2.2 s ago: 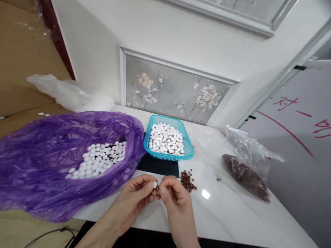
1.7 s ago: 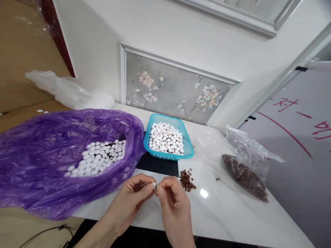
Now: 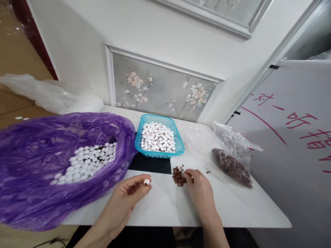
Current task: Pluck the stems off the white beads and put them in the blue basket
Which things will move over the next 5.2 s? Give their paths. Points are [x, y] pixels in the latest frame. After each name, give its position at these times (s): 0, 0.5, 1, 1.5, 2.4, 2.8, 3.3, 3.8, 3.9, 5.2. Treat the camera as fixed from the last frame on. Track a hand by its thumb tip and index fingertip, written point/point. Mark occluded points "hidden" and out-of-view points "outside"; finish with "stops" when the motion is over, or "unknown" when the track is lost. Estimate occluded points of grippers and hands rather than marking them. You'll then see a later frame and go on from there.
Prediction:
white bead: [147, 182] [151, 155] hidden hidden hidden hidden hidden hidden hidden hidden
left hand: [150, 186]/[149, 178] [152, 157]/[155, 151] [106, 149]/[116, 145] [113, 147]/[119, 144] [149, 180]/[151, 184] [149, 182]/[150, 184] [150, 184]/[152, 184] [151, 183]/[154, 184] [149, 181]/[153, 181] [112, 148]/[119, 142]
right hand: [188, 174]/[184, 175] [192, 174]/[190, 176] [194, 176]/[192, 175] [182, 177]/[180, 174] [155, 184]/[153, 190] [156, 186]/[151, 191] [155, 184]/[152, 190] [151, 184]/[155, 184] [156, 182]/[158, 183] [194, 184]/[191, 181]

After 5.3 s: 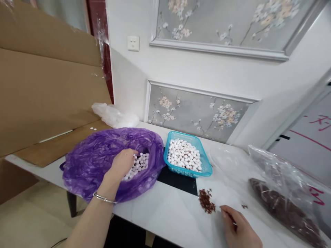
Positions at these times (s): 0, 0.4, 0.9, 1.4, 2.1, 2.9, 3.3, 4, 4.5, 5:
white bead: hidden [139, 155] [172, 183] [170, 196] [170, 195] [168, 189] [168, 190] hidden hidden hidden
small brown stem: hidden hidden hidden [171, 202] [172, 200] [167, 192] hidden hidden hidden hidden
left hand: [136, 157]/[142, 154] [140, 157]/[142, 157] [174, 185]/[173, 179] [171, 193]/[172, 191] [172, 196]/[172, 196] [168, 189]/[170, 187] [171, 193]/[171, 187] [184, 155]/[183, 144] [146, 152]/[147, 148] [161, 162]/[162, 157]
right hand: [222, 212]/[221, 209] [228, 214]/[227, 210] [189, 207]/[190, 204] [175, 198]/[173, 202] [175, 196]/[173, 202] [190, 190]/[187, 188] [216, 186]/[217, 185] [214, 186]/[215, 188] [216, 189]/[211, 186] [215, 184]/[214, 183]

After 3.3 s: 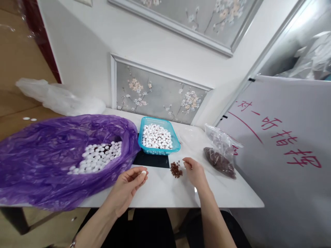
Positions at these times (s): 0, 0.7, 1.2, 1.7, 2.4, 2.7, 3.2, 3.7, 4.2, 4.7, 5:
white bead: hidden hidden hidden [133, 147] [148, 171] [149, 172] [150, 171] [148, 167] [154, 158] hidden hidden
left hand: [147, 175]/[146, 170] [157, 139]/[156, 130] [117, 143]/[117, 139] [134, 149]/[135, 145] [148, 169]/[149, 173] [148, 170]/[149, 173] [150, 171]/[149, 174] [149, 166]/[149, 164] [155, 158]/[154, 156] [143, 139]/[146, 131] [115, 151]/[123, 152]
right hand: [183, 160]/[183, 160] [182, 161]/[182, 162] [183, 162]/[179, 162] [182, 158]/[182, 158] [152, 172]/[151, 177] [152, 172]/[152, 178] [151, 172]/[153, 173] [183, 162]/[181, 161] [185, 169]/[182, 169] [183, 172]/[179, 175] [184, 173]/[178, 170]

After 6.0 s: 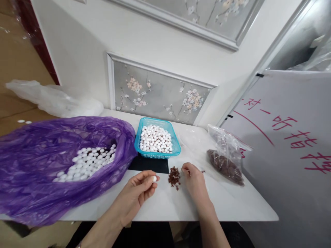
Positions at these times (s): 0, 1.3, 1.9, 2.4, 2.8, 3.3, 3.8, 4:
white bead: [155, 178] [156, 183] [156, 183] [156, 187] [152, 183] [153, 170] hidden hidden
left hand: [155, 178]/[156, 175] [156, 181]/[158, 179] [158, 183]/[160, 181] [157, 183]/[159, 183] [155, 185]/[156, 181] [155, 170]/[157, 164] [123, 148]/[128, 142] [102, 155]/[106, 153]
right hand: [183, 171]/[181, 172] [158, 184]/[158, 190] [156, 185]/[160, 186] [160, 185]/[163, 182] [189, 177]/[187, 177] [183, 184]/[178, 185] [183, 184]/[180, 184] [183, 185]/[180, 185]

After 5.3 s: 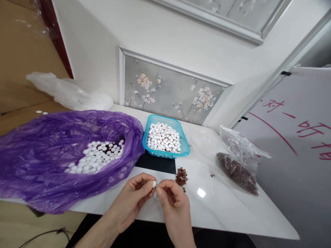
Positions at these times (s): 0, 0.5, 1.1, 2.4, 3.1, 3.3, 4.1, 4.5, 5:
white bead: hidden hidden hidden hidden hidden [145, 177] [154, 184] stops
small brown stem: hidden hidden hidden hidden hidden [166, 187] [156, 188] [155, 187] [154, 185]
left hand: [155, 183]/[155, 183] [156, 183]/[154, 184] [156, 182]/[155, 176] [127, 147]/[135, 141] [117, 153]/[120, 151] [145, 174]/[147, 174] [154, 180]/[156, 184] [155, 182]/[155, 184] [155, 184]/[154, 185]
right hand: [158, 187]/[156, 191] [158, 185]/[155, 189] [193, 183]/[188, 180] unknown

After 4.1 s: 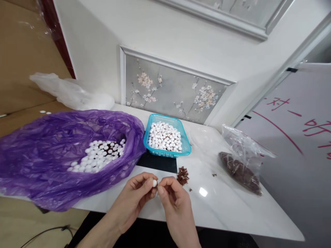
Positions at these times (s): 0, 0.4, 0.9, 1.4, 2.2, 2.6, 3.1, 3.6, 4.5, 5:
small brown stem: hidden hidden hidden hidden hidden hidden hidden [166, 191] [161, 187] [161, 188]
left hand: [155, 179]/[157, 183] [156, 181]/[156, 183] [155, 183]/[155, 184] [154, 177]/[155, 178] [169, 149]/[171, 138] [128, 144]/[136, 138] [124, 148]/[130, 144] [159, 179]/[160, 179] [158, 188]/[159, 182] [159, 187]/[163, 185]
right hand: [160, 184]/[158, 191] [160, 186]/[158, 191] [158, 184]/[157, 188] [188, 176]/[184, 175] [193, 190]/[192, 190] [196, 190]/[194, 187] [196, 191]/[193, 187] [169, 190]/[168, 195] [164, 189]/[164, 195] [163, 190]/[163, 196]

